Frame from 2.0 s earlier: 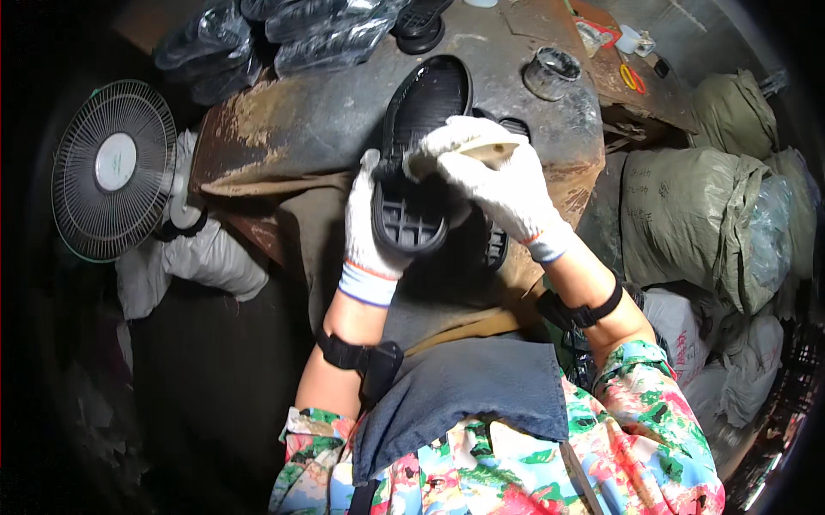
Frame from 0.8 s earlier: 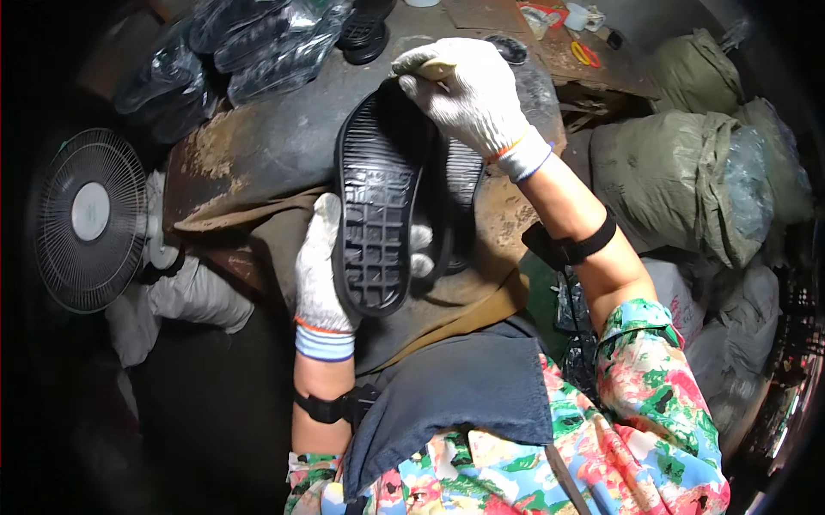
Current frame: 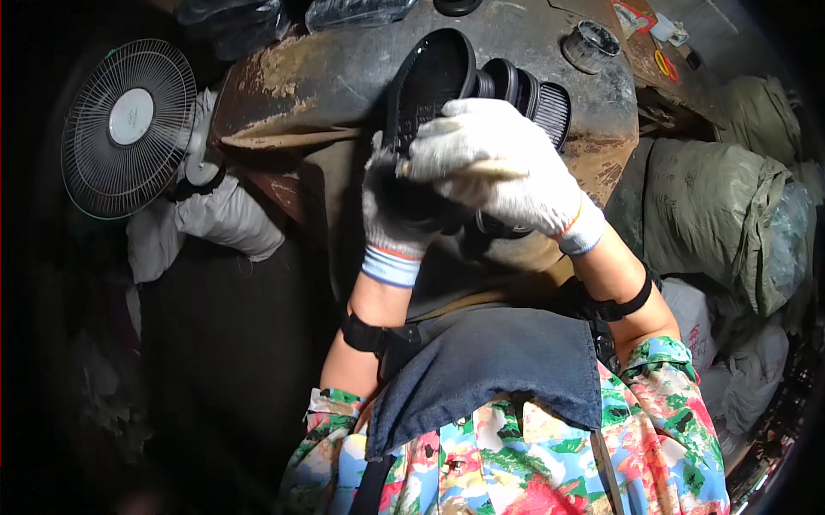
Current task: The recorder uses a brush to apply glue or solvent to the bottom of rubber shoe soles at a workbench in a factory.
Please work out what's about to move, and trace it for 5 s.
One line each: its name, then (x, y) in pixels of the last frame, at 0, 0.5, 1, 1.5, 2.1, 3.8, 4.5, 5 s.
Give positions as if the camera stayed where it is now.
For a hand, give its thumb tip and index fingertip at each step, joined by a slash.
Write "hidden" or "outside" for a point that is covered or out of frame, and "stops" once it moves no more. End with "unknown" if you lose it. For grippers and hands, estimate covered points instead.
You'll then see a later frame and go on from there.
wooden-handled glue brush: (451, 171) (455, 175) (532, 78) (583, 56) (633, 41) (635, 42) (553, 31) (510, 126)
black rubber shoe sole: (423, 126) (399, 98) (409, 208) hidden hidden hidden hidden hidden
black rubber shoe sole: hidden (448, 136) hidden hidden (448, 153) (404, 64) (501, 114) (467, 108)
left hand: (387, 160)/(433, 128) (338, 113)/(397, 105) (375, 202)/(418, 201) (244, 261)/(227, 247) (435, 167)/(434, 138) (338, 89)/(431, 66) (435, 112)/(506, 119) (412, 111)/(484, 104)
right hand: (438, 189)/(419, 171) (442, 197)/(433, 177) (526, 71)/(515, 62) (565, 81)/(558, 49) (639, 42)/(636, 31) (639, 53)/(638, 45) (555, 28)/(547, 22) (494, 135)/(494, 110)

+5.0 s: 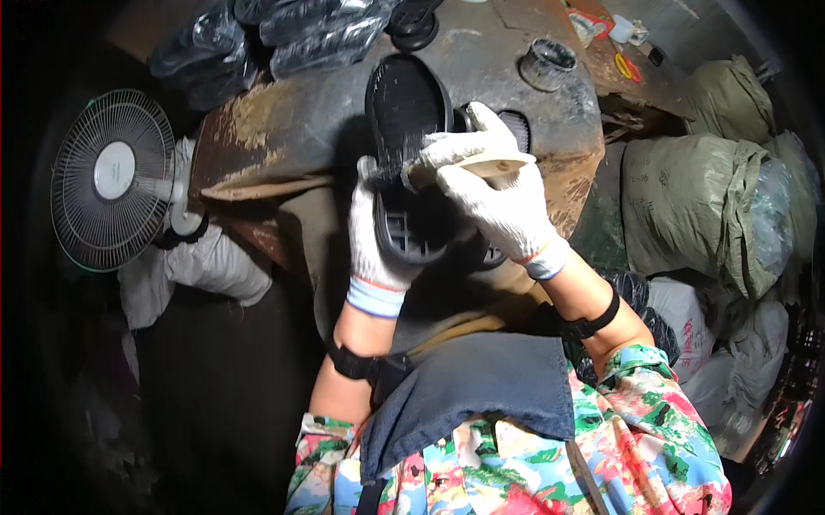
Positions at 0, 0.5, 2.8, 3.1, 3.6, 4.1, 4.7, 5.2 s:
wooden-handled glue brush: (454, 169) (485, 166) (452, 233) (440, 177) (429, 101) (473, 68) (558, 51) (603, 53)
black rubber shoe sole: (410, 157) (407, 153) (331, 141) (388, 164) (266, 336) hidden hidden hidden
black rubber shoe sole: (433, 185) (433, 185) (433, 185) (433, 185) (433, 185) (433, 185) (410, 182) (394, 117)
left hand: (362, 163)/(430, 146) (361, 170)/(389, 158) (282, 183)/(352, 155) (381, 209)/(390, 186) (247, 357)/(278, 329) (339, 225)/(339, 217) (380, 205)/(373, 186) (339, 140)/(432, 115)
right hand: (440, 181)/(437, 155) (468, 176)/(462, 166) (435, 259)/(415, 241) (423, 198)/(416, 180) (442, 98)/(432, 84) (518, 82)/(508, 62) (555, 54)/(557, 52) (615, 54)/(611, 50)

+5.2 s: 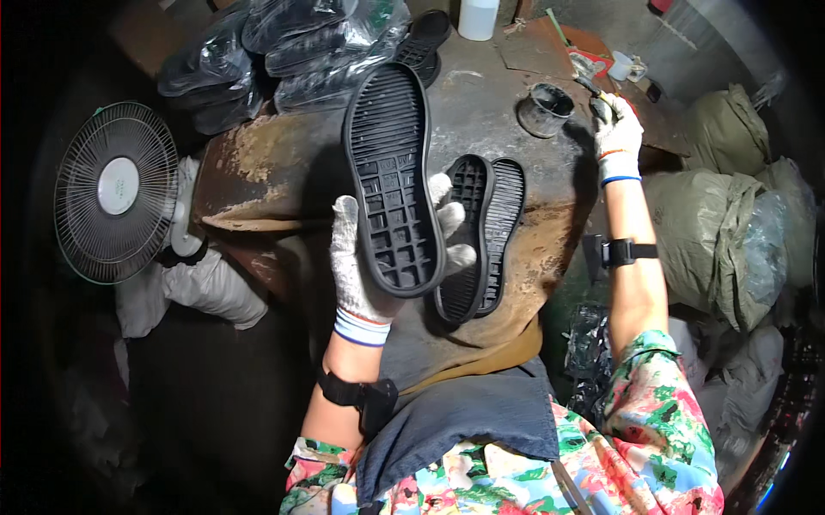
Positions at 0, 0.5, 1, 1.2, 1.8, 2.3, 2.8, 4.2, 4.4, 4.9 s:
wooden-handled glue brush: (598, 97) (506, 99) (457, 271) (488, 259) (523, 153) (478, 137) (410, 252) (465, 153) (499, 135) (573, 98)
black rubber shoe sole: (392, 180) (440, 207) (407, 195) (423, 200) (433, 248) (412, 237) (388, 231) (231, 377) hidden hidden
left hand: (338, 195)/(428, 172) (374, 208)/(437, 203) (357, 197)/(414, 191) (359, 197)/(403, 196) (376, 240)/(432, 247) (363, 230)/(426, 222) (349, 237)/(396, 218) (220, 399)/(248, 369) (187, 449)/(178, 415) (447, 250)/(429, 262)
right hand: (610, 98)/(606, 94) (507, 96)/(499, 87) (447, 281)/(444, 261) (471, 270)/(467, 256) (504, 158)/(504, 146) (468, 139)/(466, 127) (400, 261)/(384, 252) (476, 145)/(466, 134) (518, 133)/(506, 118) (577, 110)/(572, 94)

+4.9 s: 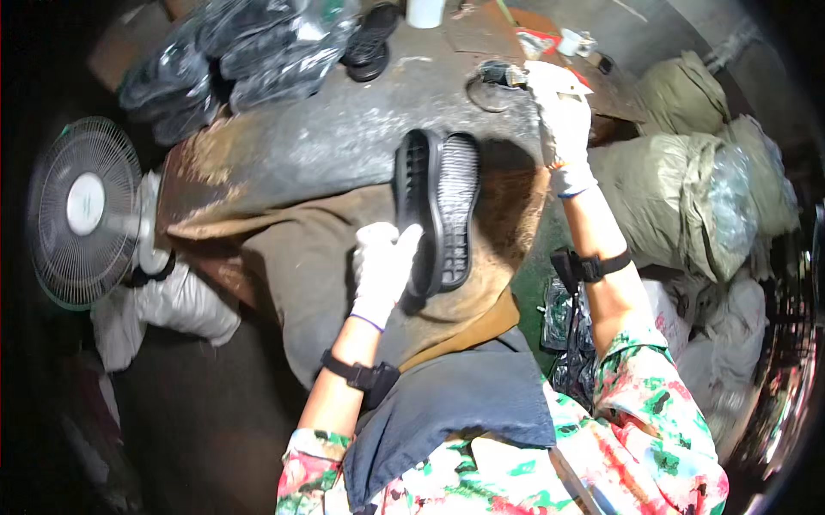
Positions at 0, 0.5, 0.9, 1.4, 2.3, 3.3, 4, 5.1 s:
wooden-handled glue brush: (528, 77) (510, 78) (521, 77) (550, 83) (447, 91) (475, 138) (428, 108) (426, 281)
black rubber shoe sole: (418, 212) (424, 223) (397, 166) (347, 145) (407, 204) (411, 190) (414, 207) (333, 182)
left hand: (415, 234)/(399, 248) (420, 225)/(442, 213) (367, 176)/(365, 160) (297, 153)/(366, 130) (350, 188)/(424, 188) (370, 188)/(403, 194) (365, 194)/(435, 193) (282, 197)/(360, 163)
right hand: (533, 88)/(528, 73) (503, 83)/(507, 81) (535, 77)/(525, 69) (562, 82)/(556, 75) (453, 90)/(442, 80) (468, 144)/(463, 136) (418, 115)/(418, 102) (435, 293)/(415, 286)

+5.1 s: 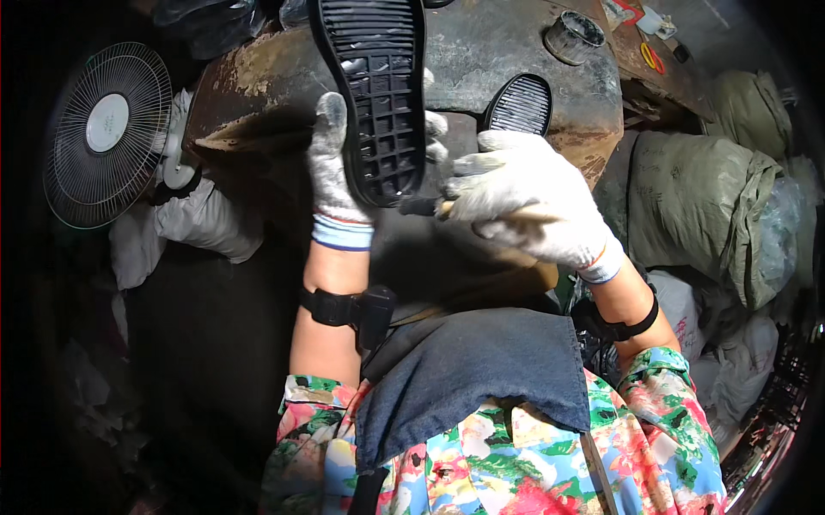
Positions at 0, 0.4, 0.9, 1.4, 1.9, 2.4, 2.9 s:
wooden-handled glue brush: (470, 210) (478, 147) (431, 55) (539, 28) (621, 25) (609, 29) (619, 19)
black rubber shoe sole: (376, 84) (454, 87) (325, 232) hidden hidden hidden hidden
black rubber shoe sole: (512, 139) (512, 139) (512, 139) (512, 139) (512, 139) (464, 111) (444, 50)
left hand: (315, 98)/(411, 71) (428, 132)/(436, 120) (289, 245)/(326, 227) (263, 207)/(260, 187) (495, 178)/(469, 164) (436, 135)/(439, 118) (373, 69)/(467, 50)
right hand: (478, 226)/(457, 214) (464, 161)/(457, 143) (442, 48)/(434, 38) (541, 50)/(527, 25) (609, 21)/(609, 14) (613, 24)/(605, 23) (627, 31)/(627, 24)

